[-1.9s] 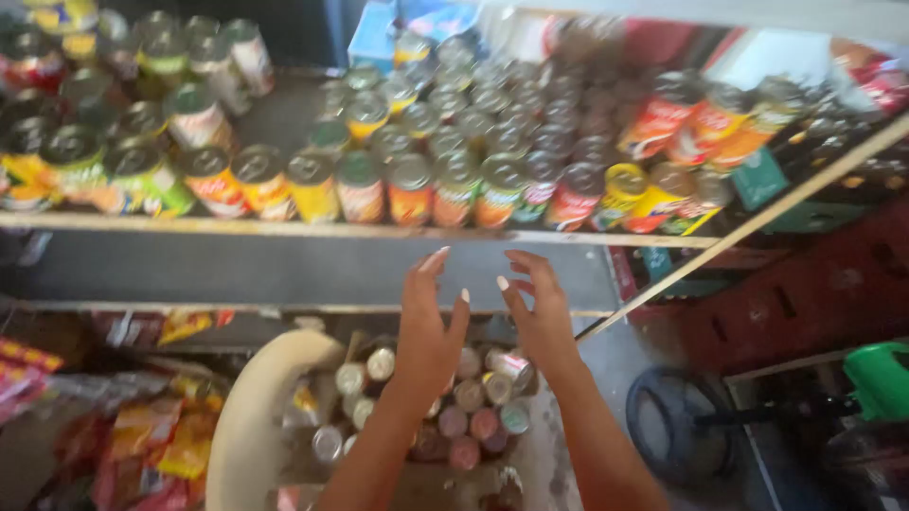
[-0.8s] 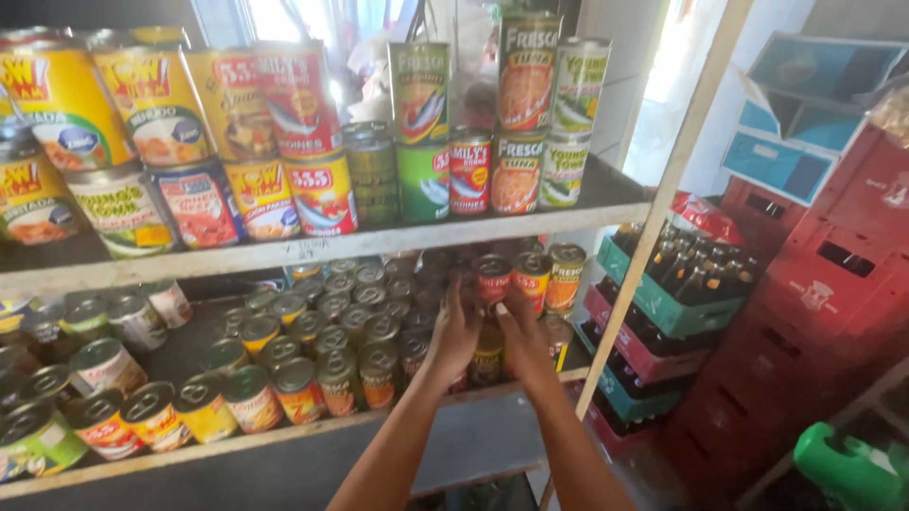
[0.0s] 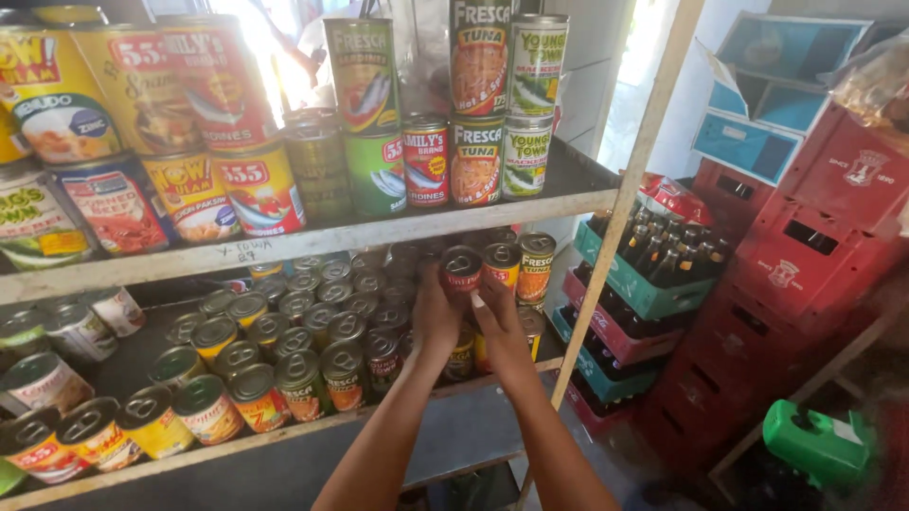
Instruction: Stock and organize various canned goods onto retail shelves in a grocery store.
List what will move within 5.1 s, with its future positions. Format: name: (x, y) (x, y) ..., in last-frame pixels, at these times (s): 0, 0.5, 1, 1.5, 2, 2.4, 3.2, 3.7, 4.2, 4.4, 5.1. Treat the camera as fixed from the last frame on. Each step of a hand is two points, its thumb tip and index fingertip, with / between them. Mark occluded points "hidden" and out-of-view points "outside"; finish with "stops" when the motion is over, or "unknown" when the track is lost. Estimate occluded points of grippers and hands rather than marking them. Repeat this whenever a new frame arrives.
red Uni Pak sardine can: (460, 273) (405, 314) (256, 443) outside outside outside outside outside outside outside outside
left hand: (468, 287)/(446, 266) (422, 335)/(386, 305) (280, 468)/(228, 437) outside outside outside outside outside outside outside outside
right hand: (478, 301)/(485, 275) (420, 342)/(443, 291) (265, 473)/(287, 393) outside/(251, 509) outside outside outside outside outside outside outside

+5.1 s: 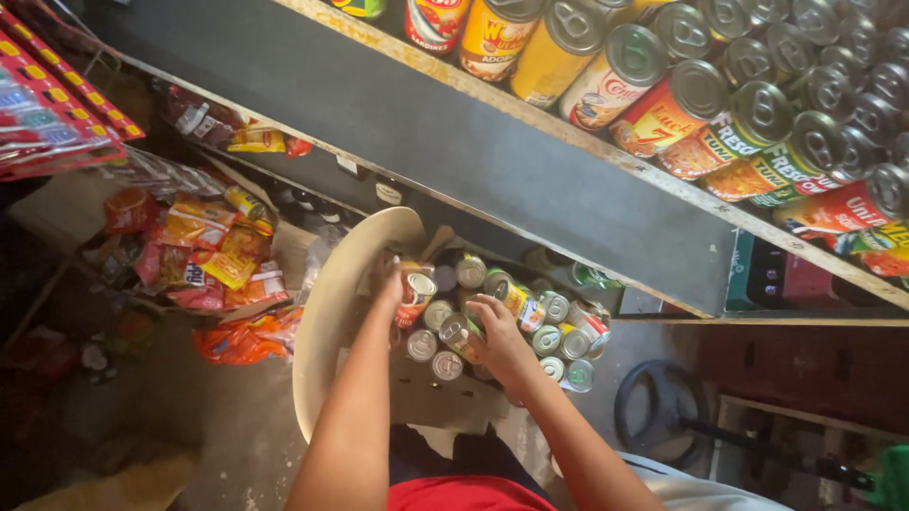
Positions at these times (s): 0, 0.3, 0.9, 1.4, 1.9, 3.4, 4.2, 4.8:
red Uni Pak sardine can: (413, 297) (408, 289) (401, 301) (400, 302) (392, 300) (386, 291) (442, 333) (541, 409)
left hand: (400, 254)/(388, 249) (385, 258)/(387, 261) (394, 261)/(391, 250) (390, 268)/(378, 246) (390, 277)/(383, 259) (402, 333)/(370, 288) (414, 315)/(385, 269) (786, 295)/(846, 224)
right hand: (467, 334)/(468, 304) (448, 326)/(449, 292) (436, 341)/(432, 306) (435, 331)/(421, 294) (404, 308)/(380, 280) (430, 301)/(402, 273) (506, 277)/(502, 243) outside

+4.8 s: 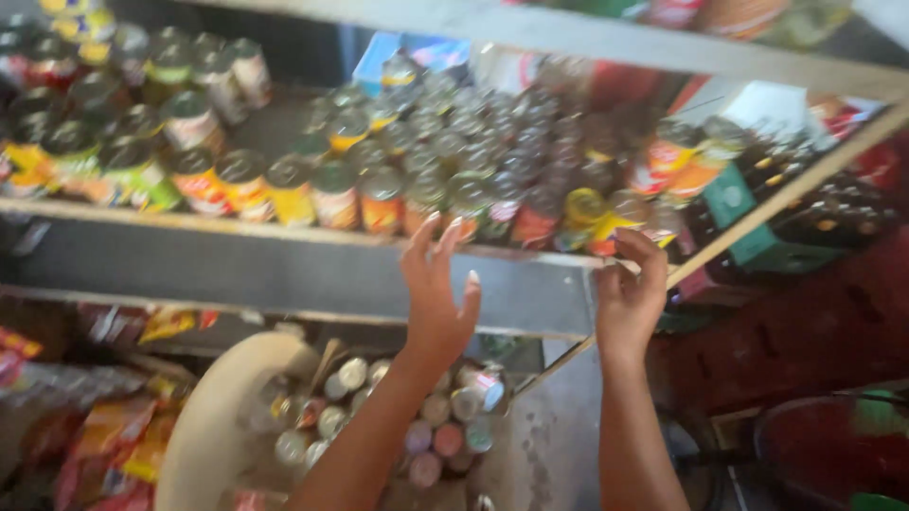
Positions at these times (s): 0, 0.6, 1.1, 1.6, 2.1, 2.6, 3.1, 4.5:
yellow and red 555 can: (662, 156) (662, 156) (659, 157) (664, 158) (519, 206) (355, 302) (298, 371) (325, 397)
left hand: (469, 280)/(454, 227) (659, 186)/(647, 127) (657, 187)/(633, 130) (680, 189)/(667, 144) (537, 236)/(502, 191) (371, 325)/(331, 296) (320, 382)/(278, 358) (323, 370)/(294, 340)
right hand: (607, 269)/(622, 237) (677, 220)/(709, 180) (671, 205)/(698, 161) (672, 225)/(713, 165) (545, 255)/(562, 200) (382, 329)/(379, 282) (343, 381)/(311, 350) (392, 378)/(383, 343)

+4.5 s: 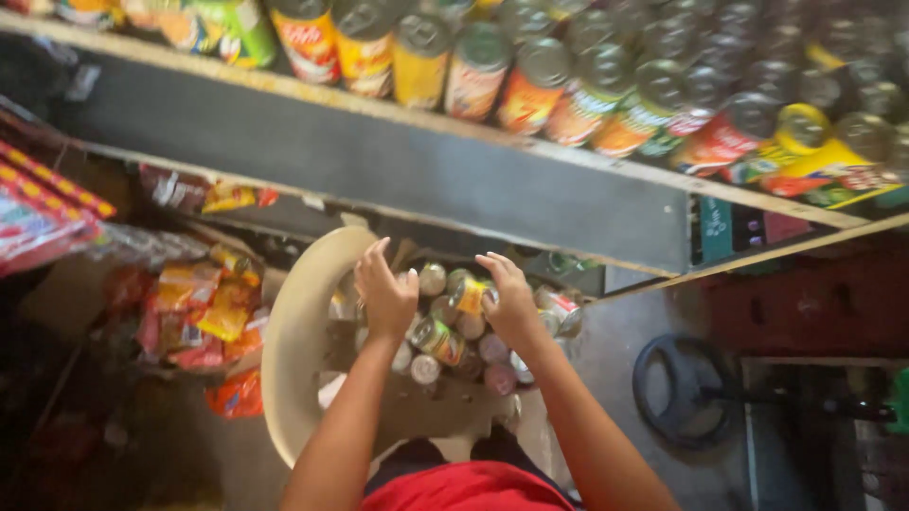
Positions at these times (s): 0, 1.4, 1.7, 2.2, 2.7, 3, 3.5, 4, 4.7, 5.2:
green and orange Fresca tuna can: outside outside outside outside outside (850, 160) (631, 231) (473, 303) (406, 435) (419, 400)
left hand: (411, 272)/(384, 237) outside outside outside outside (857, 208)/(899, 135) (635, 285)/(620, 223) (486, 344)/(453, 279) (410, 447)/(397, 413) (397, 405)/(386, 385)
right hand: (485, 293)/(481, 256) outside outside outside outside (879, 215)/outside (645, 275)/(676, 217) (489, 332)/(492, 278) (458, 445)/(450, 439) (447, 420)/(452, 403)

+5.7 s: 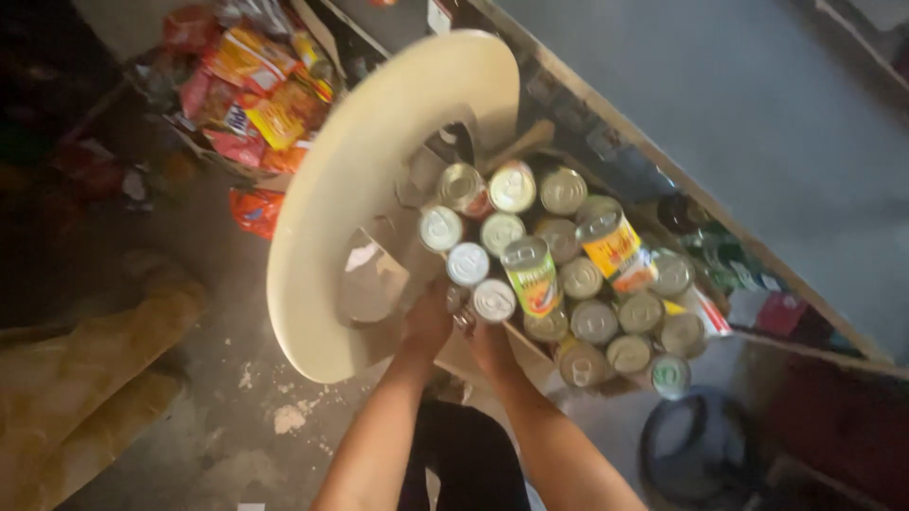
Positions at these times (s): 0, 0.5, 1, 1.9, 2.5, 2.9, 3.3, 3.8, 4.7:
green and orange Fresca tuna can: (462, 308) (465, 330) (451, 312) hidden hidden hidden hidden hidden hidden
left hand: (454, 301)/(444, 279) (455, 329)/(442, 288) (477, 395)/(475, 353) unknown
right hand: (465, 327)/(469, 300) (465, 354)/(465, 345) (477, 379)/(477, 371) unknown

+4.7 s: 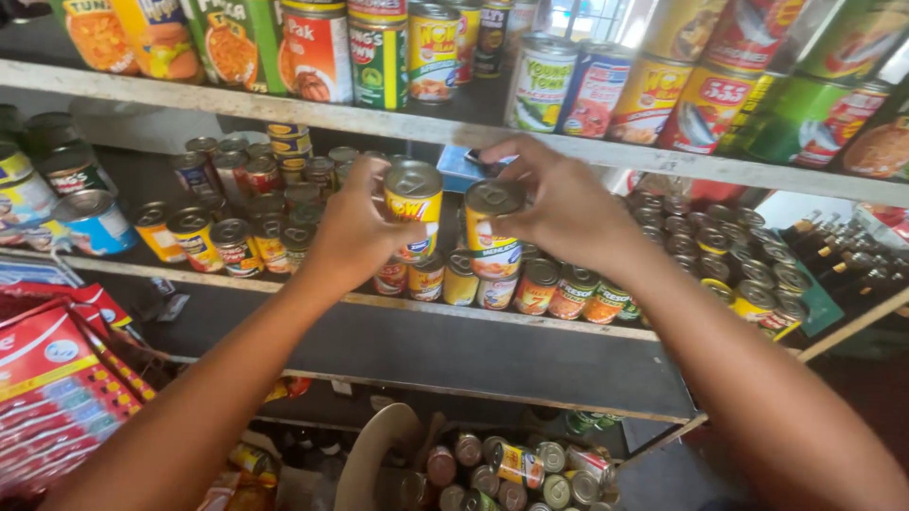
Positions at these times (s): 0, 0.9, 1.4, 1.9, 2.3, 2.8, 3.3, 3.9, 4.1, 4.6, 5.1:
yellow Wow Ulam afritada can: (412, 210) (382, 222) (383, 225) (384, 224) (367, 227) (367, 227) (365, 220) (374, 216) stops
yellow Wow Ulam menudo can: (494, 230) (425, 227) (423, 231) (423, 231) (402, 238) (404, 230) (407, 226) hidden hidden hidden hidden
red and yellow 555 sardine can: (391, 275) (391, 275) (391, 275) (384, 273) (370, 277) (370, 276) (371, 272) hidden hidden hidden hidden
yellow Wow Ulam adobo can: (425, 278) (425, 278) (425, 278) (414, 277) (404, 281) (397, 278) (401, 274) (415, 279) (415, 279) hidden hidden
left hand: (426, 228)/(392, 174) (400, 234)/(365, 199) (402, 242)/(371, 203) (396, 258)/(364, 212) (380, 261)/(347, 212) (370, 260)/(345, 214) (368, 247)/(340, 204) (452, 179)/(458, 122) (504, 129)/(491, 50) (560, 90)/(529, 21) (560, 96)/(546, 8)
right hand: (490, 232)/(485, 162) (421, 239)/(427, 189) (421, 243)/(432, 192) (416, 274)/(427, 217) (398, 276)/(413, 232) (393, 263)/(409, 231) (402, 268)/(411, 243) (547, 183)/(546, 167) (627, 123)/(637, 91) (624, 93)/(631, 53) (604, 108)/(648, 75)

